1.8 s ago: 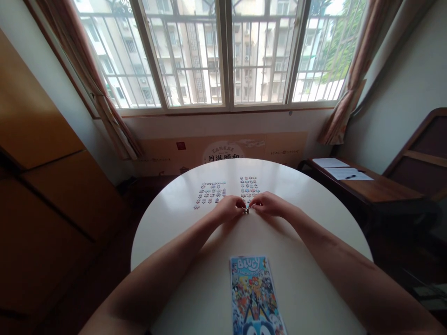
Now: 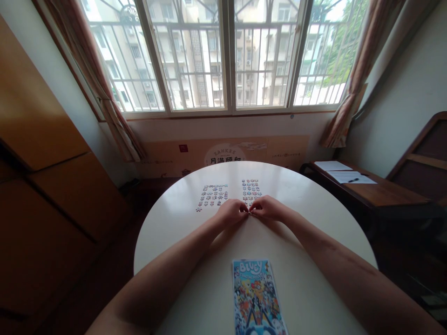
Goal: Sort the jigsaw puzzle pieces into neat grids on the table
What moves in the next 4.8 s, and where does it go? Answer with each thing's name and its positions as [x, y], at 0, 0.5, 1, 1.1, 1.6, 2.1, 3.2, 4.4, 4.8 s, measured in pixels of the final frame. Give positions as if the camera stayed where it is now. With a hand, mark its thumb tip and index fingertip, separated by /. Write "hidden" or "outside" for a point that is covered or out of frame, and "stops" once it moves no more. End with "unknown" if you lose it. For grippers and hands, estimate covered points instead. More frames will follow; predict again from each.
left hand: [246, 214]/[249, 214] [245, 214]/[249, 214] [241, 211]/[245, 212] [242, 210]/[245, 211] [246, 214]/[247, 212] [247, 211]/[248, 211] [254, 213]/[253, 207] [232, 205]/[242, 206] [232, 209]/[246, 211]
right hand: [253, 213]/[249, 213] [251, 211]/[249, 211] [250, 207]/[251, 210] [251, 205]/[252, 209] [269, 190]/[268, 193] [264, 194]/[263, 197] [272, 194]/[269, 181] [275, 194]/[266, 190] [260, 211]/[250, 214]

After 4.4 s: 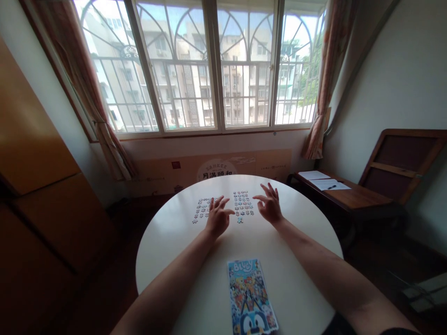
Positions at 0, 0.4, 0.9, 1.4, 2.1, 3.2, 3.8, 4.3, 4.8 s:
left hand: [226, 214]/[235, 215] [226, 218]/[238, 219] [228, 220]/[240, 221] [228, 219]/[241, 219] [225, 219]/[231, 222] [229, 227]/[231, 230] [228, 223]/[232, 227] [185, 201]/[190, 199] [178, 209]/[181, 206]
right hand: [262, 202]/[254, 200] [250, 218]/[241, 221] [249, 219]/[241, 221] [249, 217]/[243, 219] [255, 210]/[248, 215] [260, 209]/[254, 211] stops

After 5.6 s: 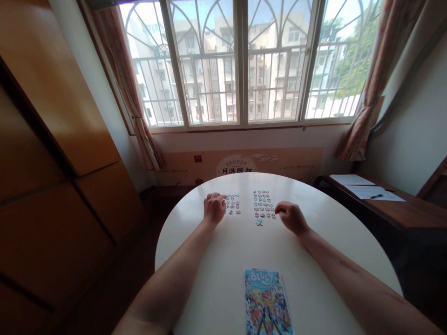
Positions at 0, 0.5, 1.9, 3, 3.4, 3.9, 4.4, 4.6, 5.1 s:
dark multicolored jigsaw piece: hidden hidden [233, 197] [262, 229] stops
left hand: [223, 201]/[227, 198] [232, 198]/[233, 199] [233, 201]/[233, 200] [262, 227]/[266, 228] [259, 221]/[265, 224] [253, 220]/[259, 221] [256, 223]/[262, 222] [256, 224]/[263, 225] [258, 224]/[263, 227]
right hand: [283, 213]/[276, 216] [281, 212]/[275, 216] [279, 213]/[273, 217] [283, 211]/[276, 214] [283, 211]/[275, 214] [280, 212]/[273, 216] [266, 228]/[260, 227] stops

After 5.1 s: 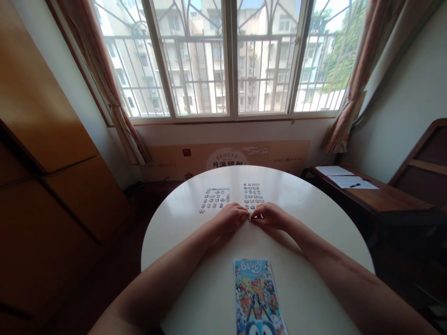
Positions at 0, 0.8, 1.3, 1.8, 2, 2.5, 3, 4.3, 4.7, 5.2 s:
right hand: [253, 220]/[251, 222] [255, 220]/[251, 222] [252, 220]/[249, 221] [252, 220]/[249, 221] [252, 219]/[250, 221] [252, 220]/[249, 221] [257, 212]/[255, 213] [260, 217]/[256, 216] [259, 215]/[255, 216] [257, 205]/[255, 208]

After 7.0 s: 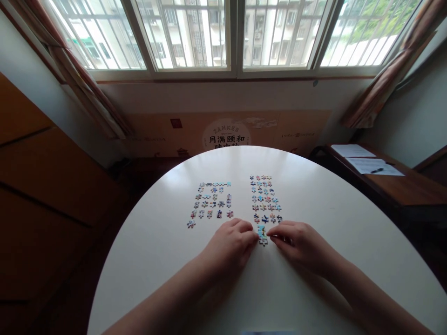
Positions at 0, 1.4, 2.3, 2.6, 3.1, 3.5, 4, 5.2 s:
left hand: [254, 244]/[260, 244] [252, 245]/[263, 235] [258, 248]/[266, 250] [258, 248]/[266, 250] [259, 247]/[267, 249] [261, 248]/[267, 250] [259, 254]/[262, 253] [257, 254]/[259, 255]
right hand: [274, 239]/[266, 239] [283, 227]/[276, 225] [277, 245]/[272, 244] [277, 250]/[273, 246] [278, 247]/[272, 244] [278, 242]/[271, 240] [274, 246]/[267, 244] [273, 245]/[267, 247]

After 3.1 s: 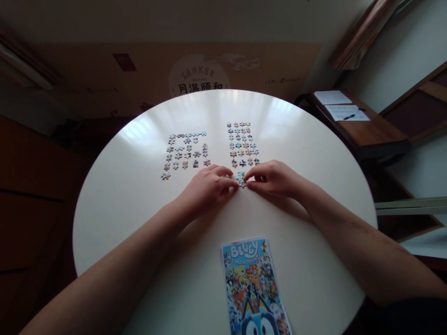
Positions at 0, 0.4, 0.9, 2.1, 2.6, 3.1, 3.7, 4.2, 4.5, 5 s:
left hand: [233, 188]/[241, 189] [234, 188]/[240, 189] [232, 192]/[235, 192] [230, 193]/[232, 194] [229, 195]/[232, 194] unknown

